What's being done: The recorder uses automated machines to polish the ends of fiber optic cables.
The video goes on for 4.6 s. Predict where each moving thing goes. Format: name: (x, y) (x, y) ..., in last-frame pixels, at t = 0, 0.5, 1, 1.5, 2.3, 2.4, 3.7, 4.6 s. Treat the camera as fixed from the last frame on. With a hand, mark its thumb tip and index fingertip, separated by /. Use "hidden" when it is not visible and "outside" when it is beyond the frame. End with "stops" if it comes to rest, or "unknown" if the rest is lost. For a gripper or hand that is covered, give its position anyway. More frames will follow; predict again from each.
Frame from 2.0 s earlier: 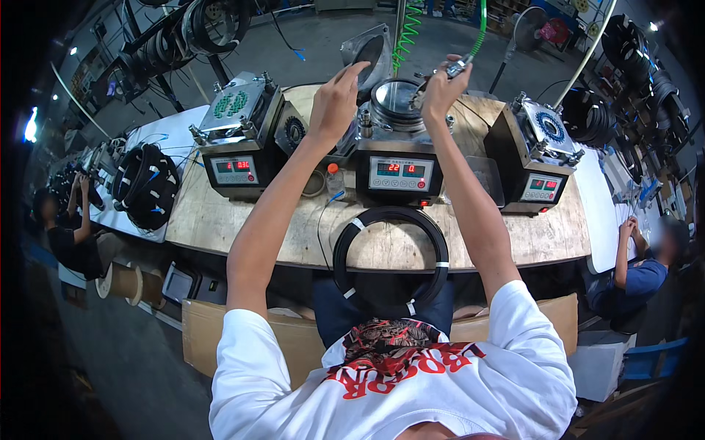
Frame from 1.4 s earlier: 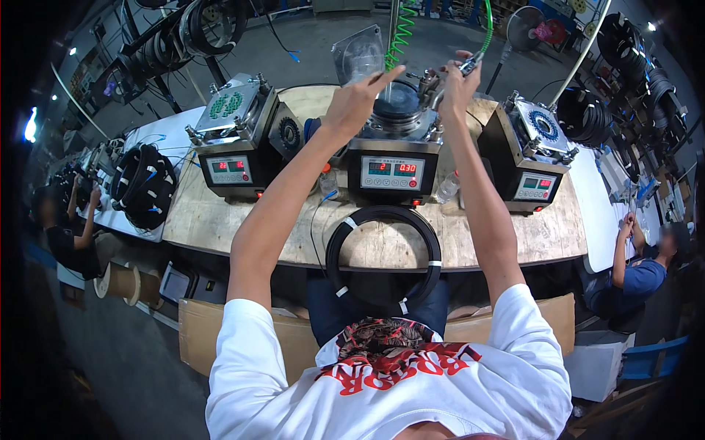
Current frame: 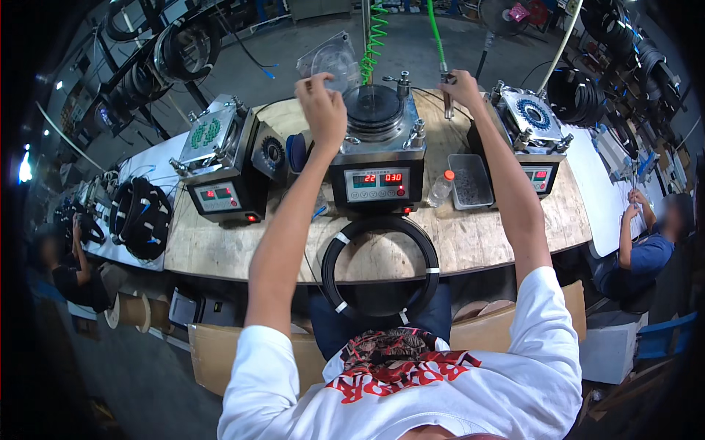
metal air blow gun on green coiled hose: (446, 90) (404, 71) hidden hidden hidden hidden hidden hidden
clear plastic bottle with orange cap: (441, 190) (441, 190) (441, 190) (441, 190) (412, 99) (409, 97) (384, 91) (441, 184)
left hand: (331, 93)/(333, 75) (332, 101)/(322, 81) (329, 99)/(318, 77) (329, 98)/(319, 78) (333, 100)/(322, 81) (333, 100)/(322, 80) (334, 101)/(324, 80) (322, 92)/(302, 86)
right hand: (439, 86)/(448, 80) (393, 69)/(395, 67) (440, 94)/(436, 83) (440, 201)/(449, 178) (429, 110)/(420, 83) (428, 107)/(416, 82) (406, 92)/(395, 75) (437, 192)/(449, 165)

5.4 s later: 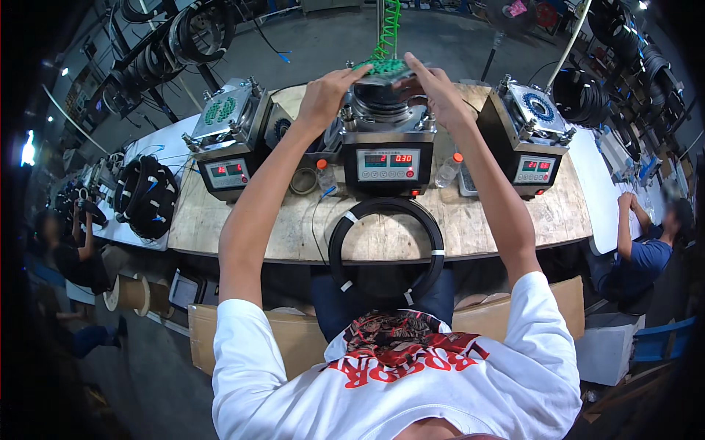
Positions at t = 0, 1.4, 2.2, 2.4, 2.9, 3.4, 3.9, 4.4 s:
square metal polishing fixture plate with green connector holders: (384, 73) (387, 91) stops
coil of black fiber optic cable with white tape and blue connectors: (387, 252) (387, 252) (387, 252) (387, 252) (387, 252) (387, 252) (387, 256) (402, 255)
left hand: (350, 81)/(367, 66) (354, 100)/(346, 83) (378, 77)/(370, 61) (376, 73)/(369, 61) (358, 71)/(366, 56) (309, 202)/(303, 196) (344, 238)/(323, 236) (356, 235)/(336, 235)
right hand: (408, 67)/(404, 76) (420, 94)/(420, 90) (402, 84)/(407, 68) (399, 74)/(405, 63) (413, 71)/(408, 63) (430, 203)/(434, 202) (418, 227)/(433, 221) (438, 237)/(455, 231)

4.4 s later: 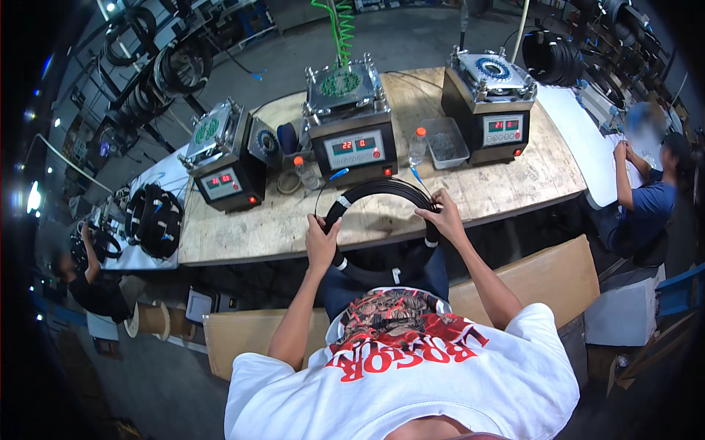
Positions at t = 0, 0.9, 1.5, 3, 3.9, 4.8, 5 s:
coil of black fiber optic cable with white tape and blue connectors: (381, 231) (512, 105) (510, 91) stops
left hand: (339, 221)/(321, 224) (459, 110)/(438, 111) (454, 114)/(438, 118) (463, 60)/(462, 56) (479, 63)/(476, 66) (478, 71)/(473, 68) (479, 72)/(476, 69)
right hand: (417, 211)/(434, 203) (537, 105)/(547, 102) (529, 88)/(529, 91) (500, 66)/(487, 58) (502, 74)/(493, 70) (496, 79)/(488, 75) (496, 80)/(489, 76)

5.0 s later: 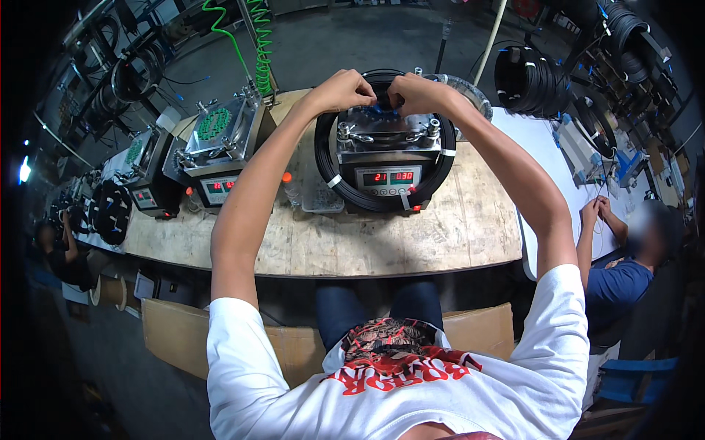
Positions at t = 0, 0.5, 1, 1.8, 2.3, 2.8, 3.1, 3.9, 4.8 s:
right hand: (402, 113)/(396, 107) (399, 114)/(393, 108) (400, 114)/(393, 108) (397, 117)/(394, 109) (396, 117)/(399, 111) (399, 115)/(396, 108) (398, 111)/(395, 107) (416, 101)/(405, 92) (401, 116)/(395, 98)

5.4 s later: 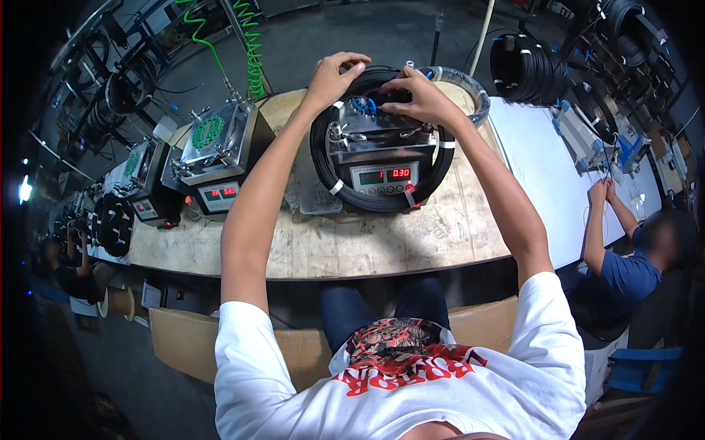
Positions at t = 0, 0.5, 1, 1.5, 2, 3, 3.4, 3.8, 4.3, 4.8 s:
left hand: (368, 64)/(368, 60) (381, 80)/(379, 66) (373, 77)/(368, 74) (362, 65)/(364, 68) (351, 58)/(355, 59) (362, 77)/(351, 77) (335, 68)/(337, 76) (329, 69)/(329, 69) (321, 71)/(317, 67) (349, 141)/(333, 143)
right hand: (390, 104)/(387, 89) (393, 64)/(402, 60) (411, 64)/(408, 63) (411, 60)/(418, 67) (417, 61)/(417, 58) (419, 92)/(407, 67) (430, 94)/(418, 64) (428, 95)/(415, 67) (428, 91)/(417, 66) (423, 91)/(411, 68)

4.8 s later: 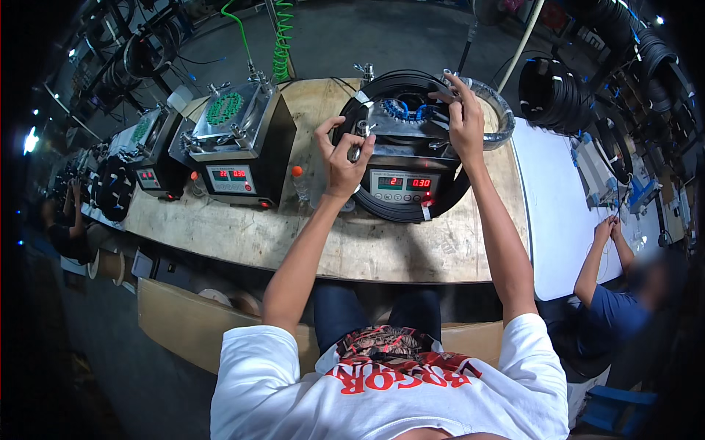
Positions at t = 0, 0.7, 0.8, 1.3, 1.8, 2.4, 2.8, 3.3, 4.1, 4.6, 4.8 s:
left hand: (374, 140)/(357, 140) (353, 138)/(342, 132) (351, 137)/(342, 131) (355, 135)/(347, 134) (347, 137)/(341, 135) (345, 137)/(340, 134) (346, 137)/(341, 135) (348, 134)/(343, 132) stops
right hand: (457, 101)/(448, 76) (455, 102)/(446, 81) (456, 102)/(447, 81) (451, 133)/(462, 106) (460, 147)/(468, 143) (467, 151)/(474, 140) (468, 148)/(474, 138) (448, 165)/(472, 150) (425, 187)/(416, 171) (425, 189)/(431, 174) (459, 160)/(471, 152)

